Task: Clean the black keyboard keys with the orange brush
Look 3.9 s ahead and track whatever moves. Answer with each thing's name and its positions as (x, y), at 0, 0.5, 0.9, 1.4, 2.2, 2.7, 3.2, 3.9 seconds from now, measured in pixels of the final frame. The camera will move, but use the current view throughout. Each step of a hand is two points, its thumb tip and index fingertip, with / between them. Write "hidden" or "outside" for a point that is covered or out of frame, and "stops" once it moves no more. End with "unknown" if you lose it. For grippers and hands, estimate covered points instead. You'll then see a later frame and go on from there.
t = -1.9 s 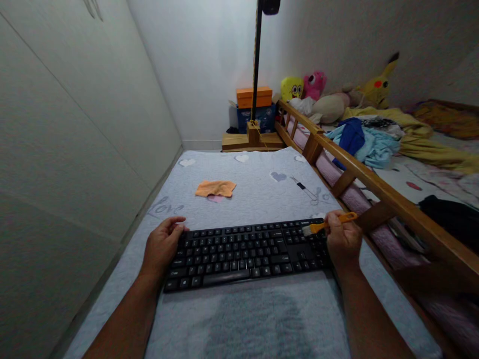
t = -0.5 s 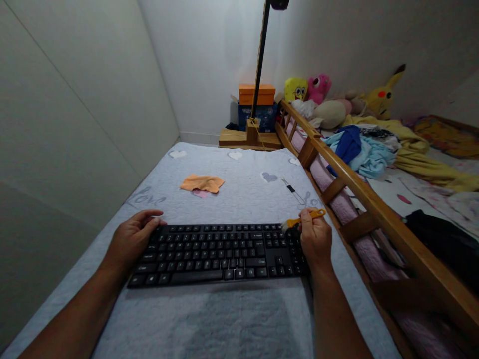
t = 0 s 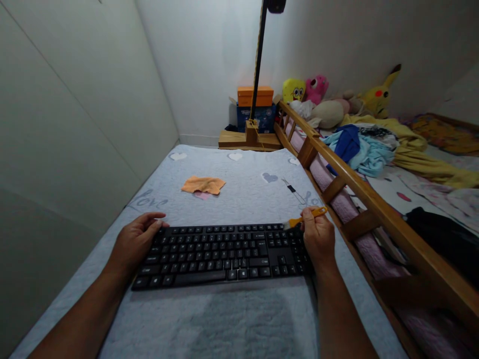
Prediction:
small orange brush: (305, 218) (301, 222) (299, 221) (291, 224) (286, 222) (290, 219) stops
right hand: (307, 208)/(301, 217) (303, 212)/(297, 221) (300, 213)/(295, 222) (293, 216)/(288, 223) (284, 218)/(280, 222) (288, 212)/(285, 218) stops

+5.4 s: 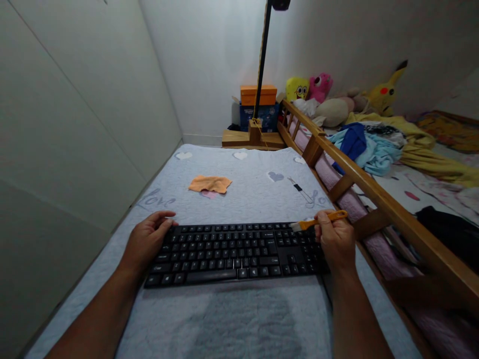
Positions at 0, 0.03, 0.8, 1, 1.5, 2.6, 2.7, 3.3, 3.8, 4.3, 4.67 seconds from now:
small orange brush: (319, 220) (319, 221) (302, 226) (303, 227) (306, 226) (316, 226) (311, 227) (304, 234) (312, 242) (311, 231) (308, 235)
right hand: (319, 210)/(314, 221) (319, 210)/(314, 221) (303, 222)/(299, 230) (302, 223)/(297, 231) (305, 223)/(302, 230) (315, 223)/(310, 228) (311, 225)/(305, 228) (303, 230)/(295, 236) (313, 229)/(307, 244) (313, 226)/(305, 233) (308, 226)/(302, 237)

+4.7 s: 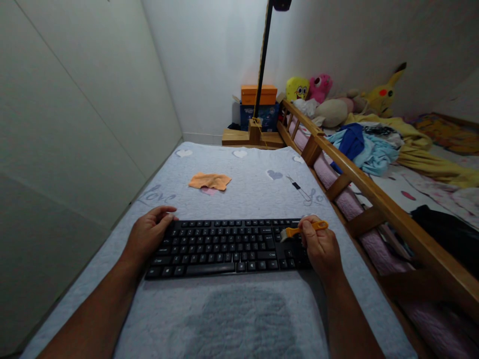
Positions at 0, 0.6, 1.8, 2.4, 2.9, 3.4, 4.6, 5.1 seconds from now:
small orange brush: (304, 229) (306, 221) (307, 225) (303, 231) (313, 230) (321, 230) (351, 230) (327, 230)
right hand: (305, 220)/(298, 231) (307, 219)/(300, 223) (306, 221)/(302, 224) (301, 227)/(299, 232) (312, 226)/(312, 234) (321, 226)/(319, 234) (349, 226)/(346, 230) (325, 226)/(325, 233)

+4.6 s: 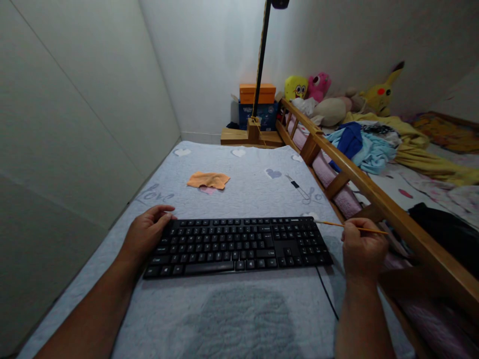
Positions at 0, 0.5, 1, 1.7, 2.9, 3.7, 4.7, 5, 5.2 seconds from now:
small orange brush: (350, 227) (325, 228) (348, 228) (302, 234) (304, 236) (320, 234) (324, 232) (335, 233) (344, 233)
right hand: (347, 224)/(344, 227) (324, 224)/(324, 231) (344, 224)/(344, 227) (300, 229)/(301, 235) (300, 233)/(302, 240) (319, 231)/(319, 239) (322, 228)/(322, 235) (333, 229)/(332, 234) (342, 229)/(341, 233)

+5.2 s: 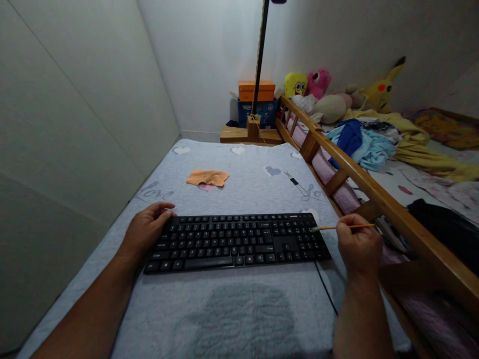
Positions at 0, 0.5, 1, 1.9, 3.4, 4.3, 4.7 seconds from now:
small orange brush: (342, 227) (326, 229) (325, 236) (351, 237) (346, 239) (333, 248) (346, 248)
right hand: (340, 224)/(338, 228) (325, 224)/(324, 231) (324, 232)/(325, 240) (350, 233)/(349, 237) (346, 235)/(343, 240) (330, 242)/(333, 251) (343, 242)/(344, 250)

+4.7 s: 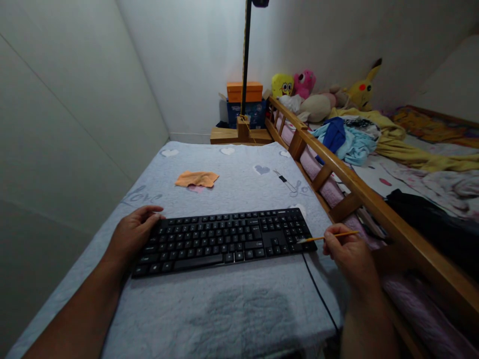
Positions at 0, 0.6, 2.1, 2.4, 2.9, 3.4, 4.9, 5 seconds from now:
small orange brush: (327, 237) (343, 236) (322, 214) (319, 216) (325, 227) (337, 239) (329, 208) (327, 208)
right hand: (325, 232)/(326, 240) (337, 232)/(336, 235) (318, 210)/(315, 214) (316, 212)/(312, 227) (323, 221)/(321, 236) (335, 229)/(334, 246) (329, 199)/(322, 211) (328, 199)/(321, 210)

